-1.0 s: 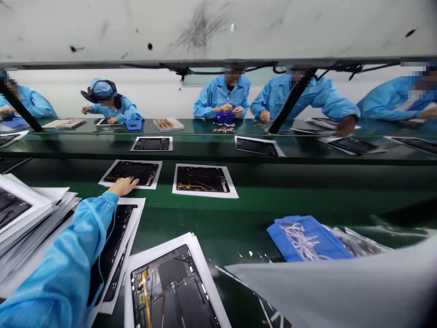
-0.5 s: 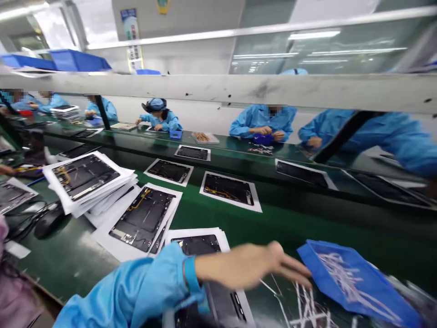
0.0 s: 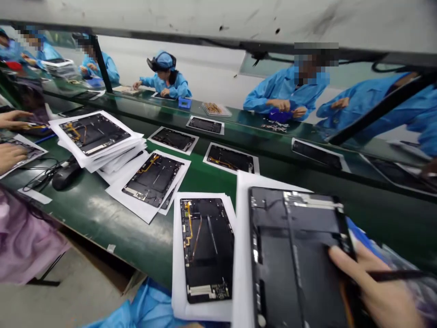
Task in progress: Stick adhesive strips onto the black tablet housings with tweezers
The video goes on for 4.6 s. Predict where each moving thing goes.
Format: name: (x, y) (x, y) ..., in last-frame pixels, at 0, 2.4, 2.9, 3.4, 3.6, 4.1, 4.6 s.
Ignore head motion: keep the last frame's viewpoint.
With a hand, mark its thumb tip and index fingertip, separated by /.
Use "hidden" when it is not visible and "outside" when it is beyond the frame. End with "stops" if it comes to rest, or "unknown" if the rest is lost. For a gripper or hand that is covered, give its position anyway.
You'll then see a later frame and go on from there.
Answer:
black tablet housing on white sheet: (300, 260) (226, 237) (216, 251) (216, 248) (215, 242) stops
black tweezers: (399, 275) (284, 234) (264, 230) (260, 233) (257, 234) (268, 295) (256, 289)
thin copper adhesive strip: hidden hidden hidden hidden hidden (224, 270) (195, 231)
left hand: (227, 327)/(246, 322) (179, 265)/(179, 255) (186, 278)/(175, 290) (197, 268)/(196, 271) (199, 272)/(200, 276) (230, 284)/(240, 271) (207, 257)/(206, 264)
right hand: (312, 237)/(305, 226) (256, 219)/(252, 215) (256, 223)/(255, 220) (275, 244)/(265, 237) (277, 249)/(265, 239) (249, 273)/(253, 277) (230, 280)/(232, 266)

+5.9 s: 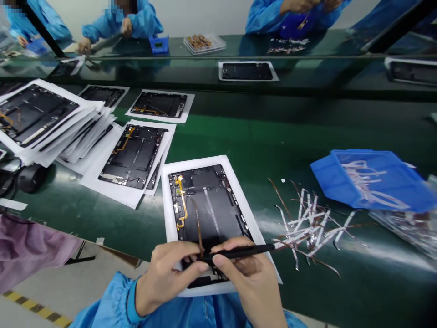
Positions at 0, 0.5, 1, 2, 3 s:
black tweezers: (236, 252) (232, 248) (228, 243) (214, 238) (215, 236)
thin copper adhesive strip: (199, 228) (204, 228) (201, 221) (198, 213) (200, 217)
left hand: (203, 258)/(201, 253) (193, 263)/(206, 248) (164, 240)/(168, 240) (175, 238)/(176, 242) (176, 238)/(175, 242)

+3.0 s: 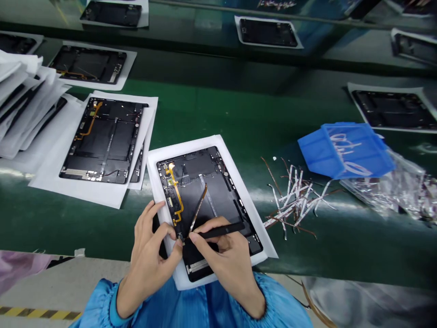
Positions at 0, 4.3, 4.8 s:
black tweezers: (218, 231) outside (313, 200)
thin copper adhesive strip: (198, 210) hidden (183, 224)
right hand: (193, 231)/(200, 234) outside/(416, 149) (286, 186)/(279, 177)

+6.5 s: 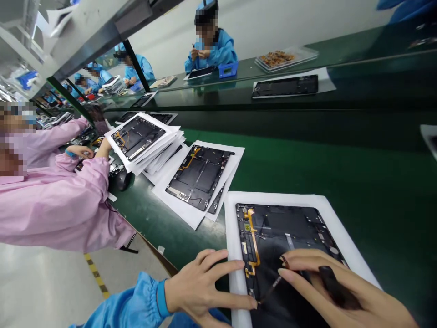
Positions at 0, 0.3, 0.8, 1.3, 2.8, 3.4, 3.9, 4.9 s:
black tweezers: (331, 282) (328, 274) (317, 261) (311, 258) (287, 247) (283, 244) (299, 235) (293, 243)
thin copper adhesive strip: (271, 290) (274, 285) (277, 280) (277, 278) (271, 270) (274, 267) (274, 261) (274, 260)
left hand: outside/(254, 301) outside/(253, 298) (235, 327)/(257, 297) outside/(257, 296) (227, 287)/(264, 297) outside/(273, 286) (263, 298)/(277, 256) (252, 298)/(271, 267)
right hand: (282, 267)/(286, 268) (285, 256)/(290, 263) (286, 252)/(292, 255) (284, 248)/(288, 252) (275, 242)/(277, 242) (277, 242)/(276, 235) (295, 235)/(282, 220) (282, 236)/(279, 227)

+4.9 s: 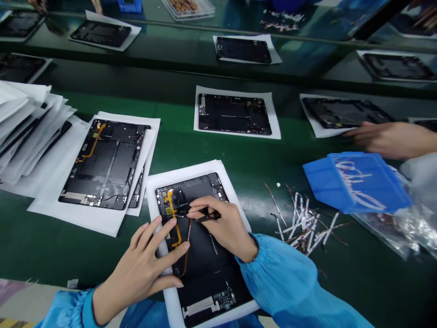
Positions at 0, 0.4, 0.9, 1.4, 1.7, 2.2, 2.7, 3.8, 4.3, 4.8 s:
black tweezers: (199, 216) (198, 213) (197, 211) (223, 204) (204, 209) (195, 212) outside outside (323, 226) outside
thin copper adhesive strip: (188, 239) (188, 248) stops
short black adhesive strip: hidden hidden hidden hidden hidden hidden (230, 306) (227, 285) (218, 268) (208, 250)
white backing liner: hidden hidden hidden hidden hidden hidden hidden hidden (267, 228) (396, 183)
left hand: (178, 276)/(188, 243) (176, 273)/(188, 243) (175, 268)/(188, 242) (188, 245)/(193, 215) (179, 232)/(189, 214) (187, 227)/(184, 214) outside/(234, 316) (216, 307)/(234, 306) unknown
right hand: (193, 212)/(189, 206) (192, 211)/(188, 207) (192, 210)/(187, 207) (203, 201)/(200, 197) (211, 210)/(200, 204) (209, 211)/(204, 215) outside (270, 321)/(231, 311) (301, 216)/(286, 223) (414, 191)/(393, 186)

